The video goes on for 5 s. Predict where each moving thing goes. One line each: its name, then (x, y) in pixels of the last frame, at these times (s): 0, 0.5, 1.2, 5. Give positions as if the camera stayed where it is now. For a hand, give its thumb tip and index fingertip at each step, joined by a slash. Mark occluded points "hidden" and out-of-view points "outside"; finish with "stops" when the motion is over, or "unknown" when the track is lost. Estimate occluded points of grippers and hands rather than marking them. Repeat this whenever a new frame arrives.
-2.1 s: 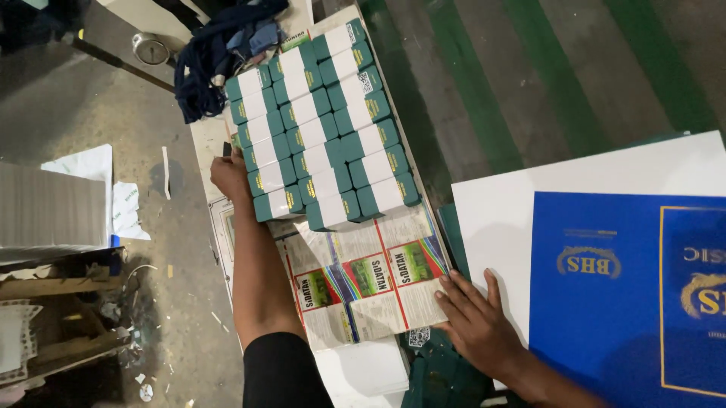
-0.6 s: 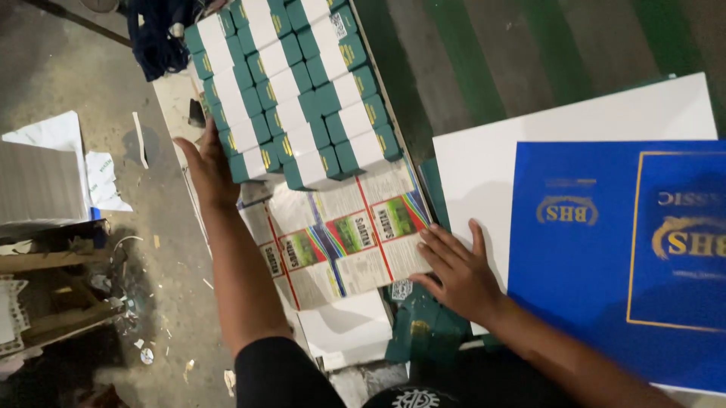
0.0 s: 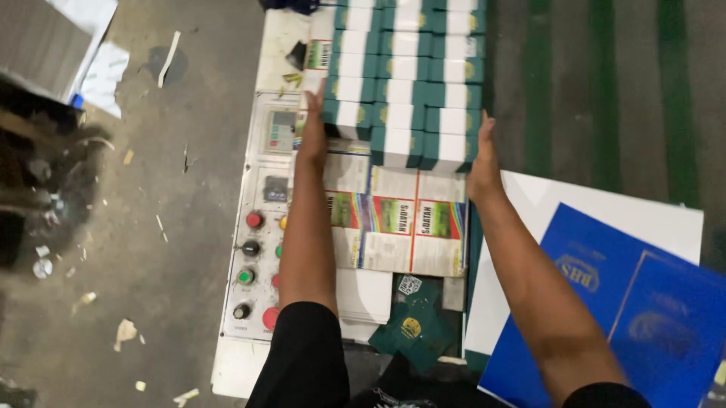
left hand: (304, 94)/(323, 81) (305, 93)/(318, 78) (381, 145)/(363, 128) (468, 399)/(455, 368)
right hand: (494, 122)/(482, 110) (495, 117)/(475, 101) (493, 119)/(471, 96) unknown

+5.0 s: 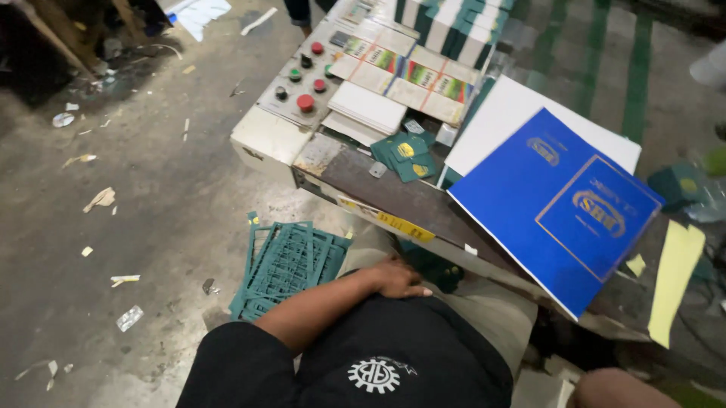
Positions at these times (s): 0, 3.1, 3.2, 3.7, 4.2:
left hand: (429, 294)/(419, 284) (430, 269)/(431, 259) (430, 270)/(431, 260) (425, 267)/(430, 261) (422, 259)/(421, 256)

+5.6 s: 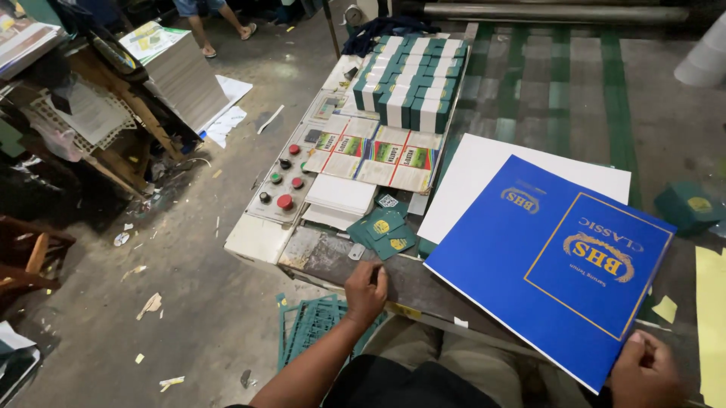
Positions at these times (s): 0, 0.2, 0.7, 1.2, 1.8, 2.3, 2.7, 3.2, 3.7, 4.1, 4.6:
blue BHS Classic printed sheet: (550, 258) (550, 258) (560, 254) (564, 234) (539, 237) (534, 236) (531, 238) (517, 269) (519, 278) (531, 269) (645, 262)
large white sheet: (476, 176) (476, 176) (476, 176) (476, 176) (476, 176) (476, 176) (455, 185) (524, 186) (429, 231) (632, 293) outside
left hand: (382, 269)/(381, 266) (378, 271)/(376, 268) (437, 278)/(431, 264) (439, 268)/(433, 253) (444, 267)/(429, 243) (442, 241)/(422, 221) (441, 237)/(431, 227) (415, 277)/(421, 264) (417, 293)/(415, 278) (415, 276)/(418, 282) (404, 230)/(401, 234)
right hand: (634, 341)/(634, 344) (632, 340)/(632, 343) (620, 345)/(636, 344) (633, 330)/(643, 323) (611, 309)/(627, 307) (599, 315)/(620, 312) (596, 318)/(619, 313) (624, 350)/(623, 354) (598, 370)/(594, 349) (593, 370)/(594, 344) outside

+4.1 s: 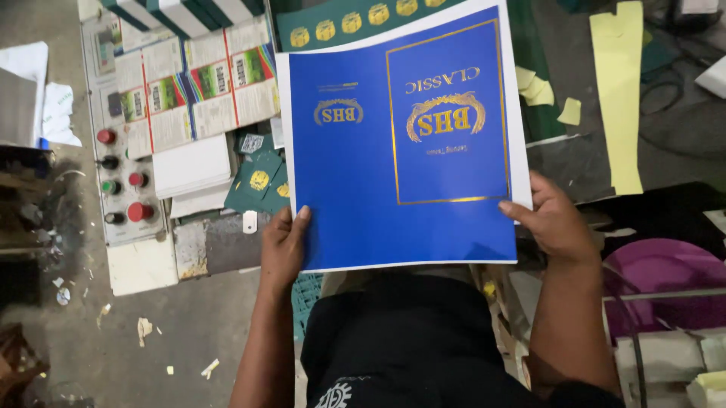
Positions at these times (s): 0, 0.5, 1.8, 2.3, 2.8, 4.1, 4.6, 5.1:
blue BHS Classic printed sheet: (397, 153) (518, 68) hidden outside hidden hidden hidden hidden
large white sheet: (513, 113) (684, 132) hidden hidden hidden hidden hidden hidden
stack of green sheets with gold emblems: (357, 23) (357, 23) (357, 23) (357, 23) (357, 23) (357, 23) (417, 41) (415, 37)
left hand: (307, 211)/(316, 212) (268, 168)/(272, 171) unknown
right hand: (505, 204)/(502, 176) (599, 197)/(610, 192) unknown

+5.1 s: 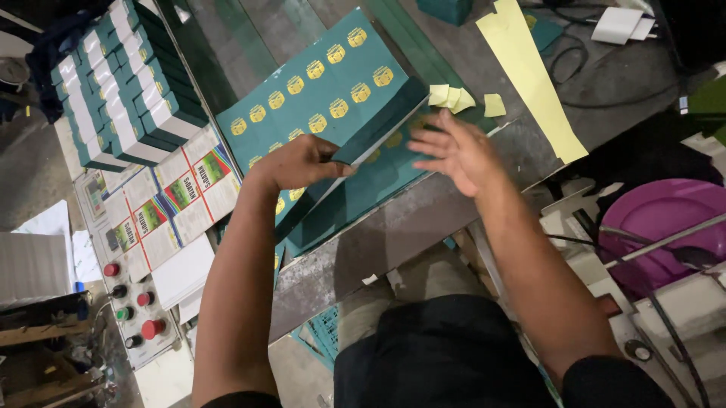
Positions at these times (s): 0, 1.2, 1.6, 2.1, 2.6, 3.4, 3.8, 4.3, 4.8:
stack of green sheets with gold emblems: (318, 122) (337, 158) (351, 192) (359, 198) (308, 114) (321, 132) (316, 136) (324, 149) (321, 144)
left hand: (349, 173)/(337, 172) (258, 236)/(281, 238) (272, 244)/(289, 240) (278, 242)/(294, 240) (224, 232)/(214, 211) (183, 195)/(166, 177) (190, 193)/(181, 181) (190, 219)/(175, 201) (214, 219)/(181, 200)
right hand: (444, 117)/(429, 115) (439, 151)/(424, 137) (482, 198)/(446, 178) (433, 176)/(430, 167) (419, 120)/(425, 79) (412, 71)/(422, 49) (384, 89)/(391, 46) (404, 98)/(408, 69) (420, 103)/(425, 72)

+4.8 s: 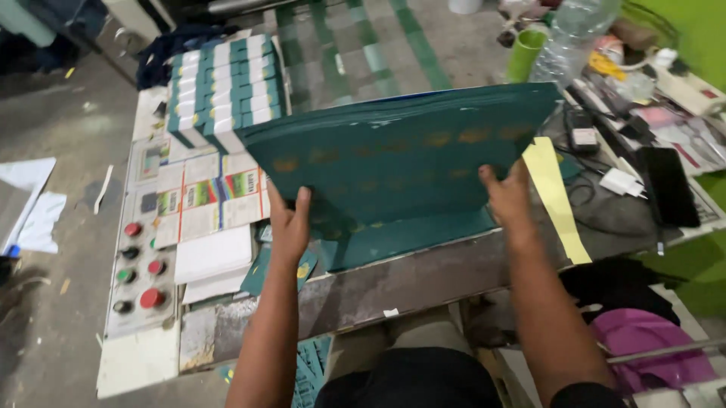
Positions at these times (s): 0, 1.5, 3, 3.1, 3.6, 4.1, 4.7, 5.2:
stack of green sheets with gold emblems: (397, 170) (387, 256) (386, 259) (384, 256) (389, 258) stops
left hand: (306, 189)/(283, 164) (320, 276)/(306, 277) (416, 170)/(409, 179) stops
right hand: (484, 169)/(494, 149) (451, 237)/(461, 229) (454, 238)/(469, 223) (459, 233)/(477, 217) (453, 177)/(446, 182) (454, 175)/(445, 175) (460, 183)/(462, 179) (451, 191)/(460, 184)

